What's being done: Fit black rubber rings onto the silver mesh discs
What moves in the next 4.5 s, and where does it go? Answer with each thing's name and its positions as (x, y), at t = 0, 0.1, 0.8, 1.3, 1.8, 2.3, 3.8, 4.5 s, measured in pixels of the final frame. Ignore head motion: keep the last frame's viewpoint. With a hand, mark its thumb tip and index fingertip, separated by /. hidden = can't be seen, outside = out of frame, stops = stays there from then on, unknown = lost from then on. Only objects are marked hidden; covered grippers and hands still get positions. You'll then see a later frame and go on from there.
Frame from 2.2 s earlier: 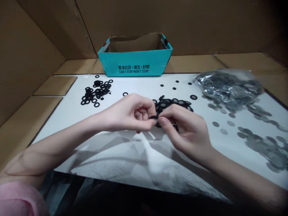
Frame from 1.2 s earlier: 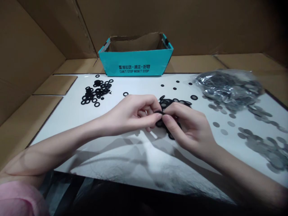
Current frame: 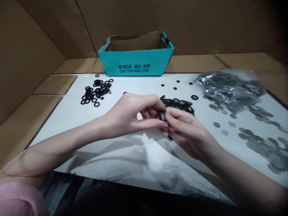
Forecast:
left hand: (167, 124)/(163, 117) (164, 125)/(164, 118) (169, 125)/(169, 111) (166, 126)/(160, 117) (157, 123)/(156, 121) (106, 78)/(107, 71) (105, 84)/(102, 82) (106, 85)/(104, 83)
right hand: (163, 113)/(170, 129) (164, 115)/(169, 129) (165, 115)/(168, 127) (163, 115)/(164, 127) (157, 123)/(154, 121) (183, 112)/(175, 103) (210, 122)/(217, 122) (210, 124)/(223, 126)

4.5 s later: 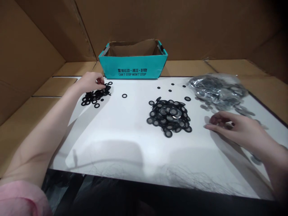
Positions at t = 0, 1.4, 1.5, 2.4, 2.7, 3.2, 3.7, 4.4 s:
black rubber ring: hidden (155, 114) (155, 114) (159, 114) (160, 115) (156, 122) (157, 117) (158, 118)
silver mesh disc: hidden (156, 115) (157, 116) (159, 114) (160, 115) (157, 122) (158, 119) (158, 118)
left hand: (106, 87)/(104, 85) (155, 120)/(153, 118) (158, 121)/(154, 118) (162, 116)/(156, 115) (165, 116)/(157, 118) (159, 123)/(153, 125) (161, 122)/(157, 124) (160, 121)/(156, 124)
right hand: (201, 122)/(213, 124) (157, 113)/(158, 117) (157, 113)/(158, 121) (159, 116)/(160, 122) (157, 119)/(158, 126) (158, 124)/(164, 134) (159, 119)/(166, 131) (157, 121)/(161, 130)

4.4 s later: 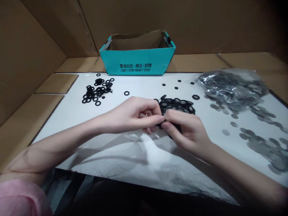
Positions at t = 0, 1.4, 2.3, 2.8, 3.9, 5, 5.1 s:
black rubber ring: (163, 119) (163, 116) (164, 118) (158, 123) (168, 124) (169, 120) (168, 121)
silver mesh disc: (163, 119) (164, 118) (164, 120) (158, 124) hidden (169, 121) (168, 121)
left hand: (165, 123)/(160, 126) (166, 120)/(162, 122) (165, 121)/(162, 123) (158, 127)/(155, 130) (157, 126)/(169, 133) (168, 132)/(179, 120) (171, 135)/(176, 123)
right hand: (162, 122)/(166, 133) (167, 118)/(167, 129) (167, 120)/(167, 129) (163, 124)/(162, 132) (172, 125)/(165, 127) (171, 121)/(170, 128) (171, 121)/(168, 129)

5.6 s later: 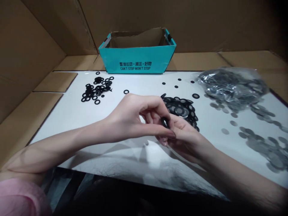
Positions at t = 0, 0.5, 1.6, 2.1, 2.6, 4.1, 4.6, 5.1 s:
left hand: (174, 136)/(166, 124) (168, 129)/(164, 121) (111, 79)/(109, 76) (99, 85)/(96, 82) (104, 93)/(102, 89) (103, 86)/(102, 85) (104, 79)/(103, 80) (142, 103)/(141, 104)
right hand: (166, 122)/(162, 130) (164, 120)/(163, 129) (187, 108)/(184, 101) (232, 123)/(235, 118) (233, 130)/(244, 128) (240, 131)/(248, 128) unknown

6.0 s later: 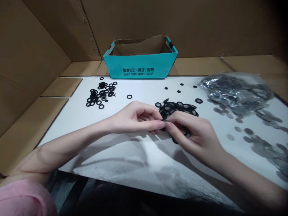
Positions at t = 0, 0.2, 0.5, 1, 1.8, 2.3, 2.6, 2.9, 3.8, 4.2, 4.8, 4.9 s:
black rubber ring: (163, 122) (164, 125) (164, 124) (163, 124) (160, 130) (159, 130) (165, 123) (163, 127) (168, 124) (173, 125) (164, 128) (165, 127)
silver mesh disc: (164, 122) (165, 125) (166, 123) (164, 124) (160, 131) (160, 131) (165, 124) (164, 129) (169, 125) (173, 125) stops
left hand: (167, 127)/(163, 129) (169, 128)/(163, 130) (173, 129)/(161, 129) (167, 129)/(161, 129) (164, 136)/(160, 134) (163, 137)/(157, 134) (169, 131)/(163, 128) (166, 137)/(159, 133) (174, 133)/(167, 128) (179, 139)/(173, 122) (167, 129)/(162, 128) (165, 127)/(161, 129)
right hand: (167, 122)/(167, 131) (166, 124)/(169, 135) (167, 124)/(171, 135) (166, 125)/(168, 134) (164, 131)/(169, 142) (164, 132)/(166, 141) (166, 128)/(169, 137) (167, 129)/(169, 140) (172, 122)/(171, 132) (174, 120)/(173, 136) (160, 128)/(161, 128) (159, 130)/(161, 127)

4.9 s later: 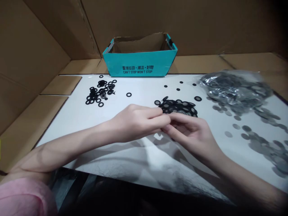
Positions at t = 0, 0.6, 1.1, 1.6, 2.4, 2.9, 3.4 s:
black rubber ring: (163, 124) (169, 123) (167, 120) (170, 123) hidden hidden hidden
left hand: (163, 124)/(159, 125) (172, 135)/(171, 121) (170, 131)/(165, 120) (171, 132)/(173, 123) (150, 95)/(147, 84) (104, 93)/(99, 89) (102, 94)/(100, 90)
right hand: (157, 127)/(159, 124) (167, 122)/(167, 127) (169, 119)/(163, 124) (168, 121)/(162, 125) (178, 114)/(172, 106) (233, 103)/(228, 110) (229, 128)/(237, 125)

